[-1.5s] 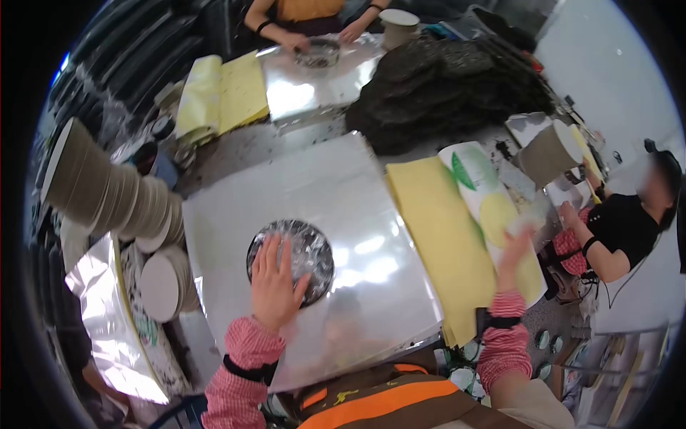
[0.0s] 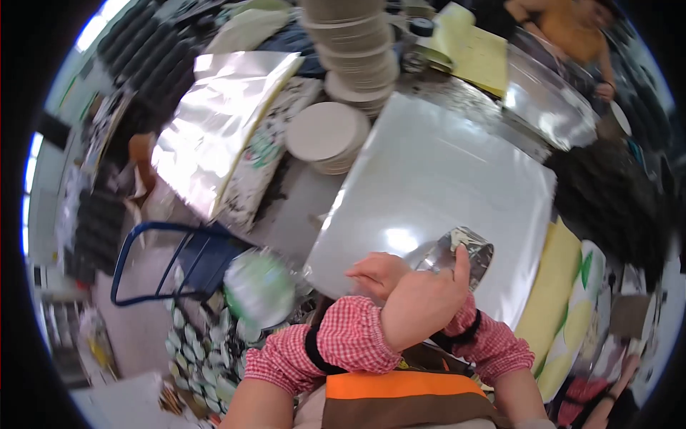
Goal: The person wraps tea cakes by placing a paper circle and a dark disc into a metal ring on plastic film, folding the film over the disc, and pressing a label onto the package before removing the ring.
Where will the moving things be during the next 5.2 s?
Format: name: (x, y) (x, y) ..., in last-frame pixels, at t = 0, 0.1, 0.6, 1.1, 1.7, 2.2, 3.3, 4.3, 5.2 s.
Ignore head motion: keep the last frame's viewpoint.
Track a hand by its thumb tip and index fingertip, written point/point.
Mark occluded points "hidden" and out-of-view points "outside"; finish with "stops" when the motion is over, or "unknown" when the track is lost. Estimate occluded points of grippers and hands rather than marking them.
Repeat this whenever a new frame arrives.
metal ring mold: (456, 263) (446, 260) (425, 268) (428, 260) (375, 290) (459, 217) stops
film-wrapped tea cake: (260, 289) (199, 319) hidden hidden hidden hidden hidden hidden hidden
round green and white label: (260, 286) (198, 318) hidden hidden hidden hidden hidden hidden hidden
clear plastic film sheet: (439, 204) (439, 204) (417, 219) (423, 215) (447, 224) stops
beige paper circle: (322, 131) (322, 131) (322, 131) (322, 131) (322, 131) (322, 131) (322, 131) (322, 131) (342, 123)
left hand: (440, 289)/(460, 246) (423, 281)/(436, 239) (338, 275)/(337, 267) (347, 275)/(347, 262) (355, 249)/(354, 246) (322, 161)/(319, 129) (162, 217)/(141, 219) (151, 160)/(147, 150) (351, 155)/(367, 130)
right hand: (368, 276)/(370, 250) (387, 287)/(381, 273) (438, 318)/(458, 267) (440, 303)/(451, 273) (408, 316)/(416, 279) (453, 366)/(451, 351) (520, 214)/(519, 203) (530, 267)/(534, 259) (613, 183)/(615, 168)

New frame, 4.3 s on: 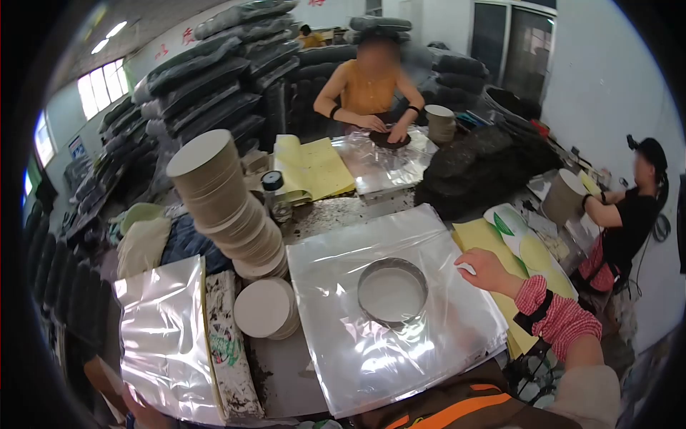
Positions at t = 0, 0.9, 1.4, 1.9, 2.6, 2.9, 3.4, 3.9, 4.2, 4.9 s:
beige paper circle: (262, 308) (273, 295) (393, 288) hidden hidden hidden hidden hidden hidden hidden
dark tea disc: hidden (459, 166) (414, 208) (396, 277) (396, 289) (395, 291) (392, 295) (387, 290) (389, 292) (389, 299)
left hand: (136, 394)/(126, 386) (295, 312)/(292, 287) (416, 303)/(408, 272) (351, 272)/(353, 263) (369, 292)/(372, 274) (383, 308)/(376, 267) (401, 314)/(395, 293) (406, 319)/(394, 315) (402, 322)/(397, 320) (341, 335)/(334, 330)
right hand: (460, 271)/(458, 265) (465, 163)/(459, 154) (448, 198)/(439, 196) (425, 297)/(416, 283) (397, 314)/(382, 276) (394, 316)/(380, 275) (387, 312)/(377, 283) (410, 308)/(415, 301) (415, 315)/(415, 306) (454, 275)/(458, 253)

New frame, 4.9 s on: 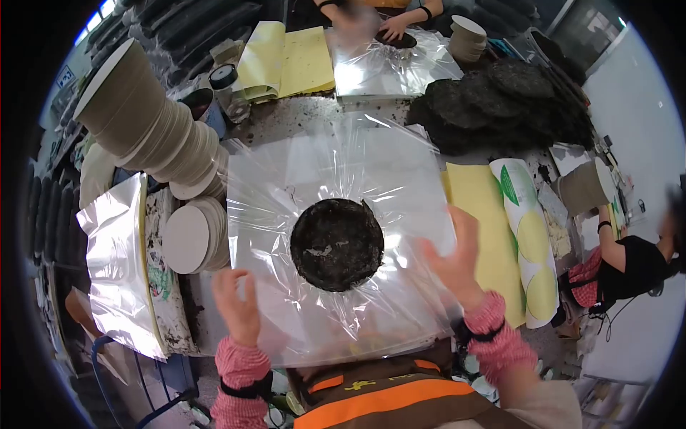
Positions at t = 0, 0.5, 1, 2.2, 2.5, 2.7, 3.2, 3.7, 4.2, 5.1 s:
metal ring mold: (337, 246) (337, 246) (337, 246) (337, 246) (337, 246) (337, 246) (337, 246) (337, 246) (337, 246) (352, 314)
clear plastic film sheet: (337, 246) (335, 248) (329, 234) (339, 246) stops
round green and white label: (514, 182) (514, 182) (514, 182) (514, 182) (520, 184) (516, 185) (518, 184) (441, 200) (342, 238) outside
left hand: (267, 286)/(259, 278) (265, 283)/(261, 269) (336, 278)/(309, 250) (362, 264)/(348, 220) (362, 264)/(348, 221) (362, 262)/(348, 221) (363, 262)/(349, 219) (364, 259)/(351, 221) (344, 257)/(345, 231) (327, 327)/(314, 300)
right hand: (423, 244)/(438, 219) (422, 261)/(435, 221) (336, 248)/(332, 222) (458, 209)/(460, 204) (503, 194)/(506, 191) (513, 186)/(515, 188) (506, 178)/(511, 181) (432, 233)/(438, 196) (331, 260)/(338, 206) (323, 317)/(307, 301)

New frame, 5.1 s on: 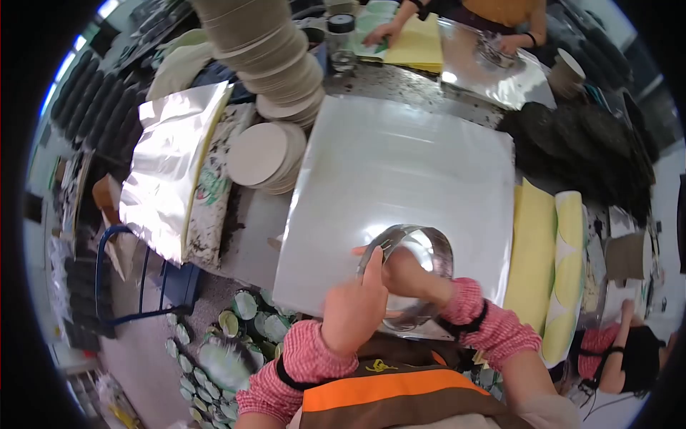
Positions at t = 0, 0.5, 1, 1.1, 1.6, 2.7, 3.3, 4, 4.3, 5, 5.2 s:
metal ring mold: (407, 276) (408, 273) (394, 281) (347, 315) (423, 209) stops
beige paper circle: (257, 153) (257, 153) (257, 153) (257, 153) (257, 153) (421, 193) (400, 214) hidden hidden hidden hidden
dark tea disc: hidden hidden hidden hidden hidden (537, 129) (426, 186) (419, 202) (419, 206) (410, 209) (412, 214)
left hand: (376, 281)/(376, 249) (298, 294)/(296, 284) (301, 290)/(299, 280) (306, 275)/(303, 269) (282, 183)/(275, 165) (396, 242)/(409, 229) (403, 218)/(421, 194) (392, 192)/(399, 164) (386, 216)/(406, 177) (385, 228)/(403, 186) (389, 223)/(401, 181)
right hand: (370, 273)/(360, 252) (421, 317)/(429, 274) (407, 323)/(413, 302) (382, 335)/(381, 318) (415, 328)/(417, 305) (561, 160)/(558, 155) (480, 171)/(466, 167) (405, 234)/(414, 173) (401, 233)/(412, 171) (414, 237)/(417, 188) (419, 217)/(424, 191)

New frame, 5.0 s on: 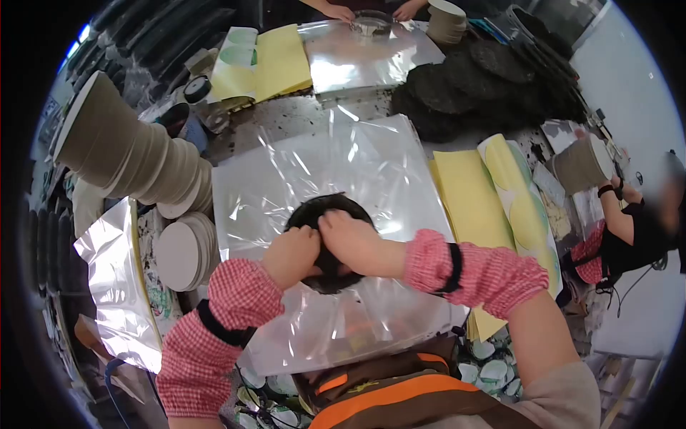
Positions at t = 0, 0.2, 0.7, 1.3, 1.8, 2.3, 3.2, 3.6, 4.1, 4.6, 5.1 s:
clear plastic film sheet: (332, 245) (332, 245) (332, 245) (342, 248) (330, 227) (330, 220) (335, 252) stops
left hand: (315, 273)/(313, 226) (319, 262)/(310, 219) (337, 286)/(336, 275) (277, 293)/(263, 264) (332, 270)/(308, 239) (347, 247)/(333, 233) (357, 270)/(339, 225) (352, 263)/(347, 225) stops
right hand: (345, 269)/(326, 221) (344, 244)/(336, 219) (367, 261)/(374, 249) (442, 236)/(430, 213) (347, 259)/(350, 221) (363, 170)/(345, 160) (344, 249)/(344, 235) (457, 192)/(460, 185) (462, 260)/(466, 258) (532, 294)/(536, 284) (547, 279)/(549, 279)

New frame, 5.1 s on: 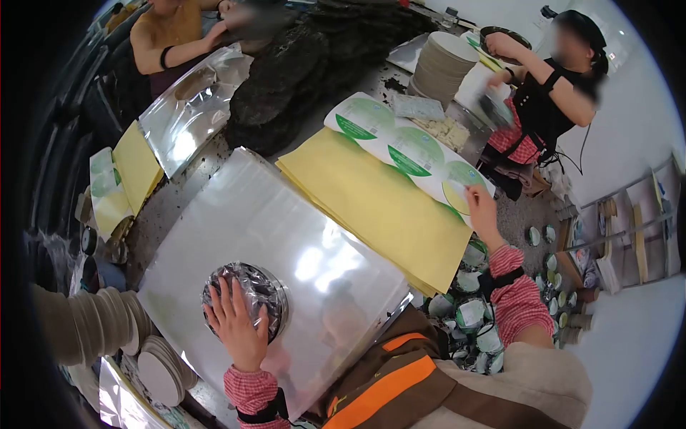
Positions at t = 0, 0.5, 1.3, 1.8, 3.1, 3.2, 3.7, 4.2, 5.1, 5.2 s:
metal ring mold: (245, 304) (245, 304) (247, 304) (257, 340) (281, 367) (295, 416) (231, 303) stops
clear plastic film sheet: (245, 302) (245, 302) (245, 302) (248, 376) hidden hidden hidden hidden hidden hidden
dark tea disc: (245, 302) (245, 302) (245, 302) (247, 378) hidden hidden hidden hidden hidden hidden
round green and white label: (466, 187) (293, 273) (228, 312) (236, 390) hidden hidden hidden hidden hidden hidden
clear plastic film sheet: (268, 279) (268, 279) (268, 279) (268, 279) (263, 292) (261, 290) stops
beige paper circle: (159, 379) (159, 379) (159, 379) (159, 379) (159, 379) (159, 379) (159, 379) (157, 377) (233, 302) (233, 301)
dark tea disc: hidden hidden hidden hidden hidden hidden hidden (265, 76) (190, 187) (183, 195)
left hand: (259, 310)/(233, 281) (263, 309)/(234, 283) (219, 333)/(209, 323) (273, 369)/(235, 352) (270, 414)/(264, 412) (256, 408)/(253, 407) (211, 399)/(206, 392) (178, 383)/(160, 375) (265, 297)/(240, 268) (261, 299)/(237, 273)
right hand: (471, 194)/(473, 193) (319, 285)/(297, 248) (246, 346)/(211, 322) (251, 371)/(220, 339) (328, 371)/(316, 355) (328, 395)/(313, 379) (328, 332)/(310, 320) (314, 101)/(297, 74) (221, 182)/(211, 179) (223, 216)/(211, 207)

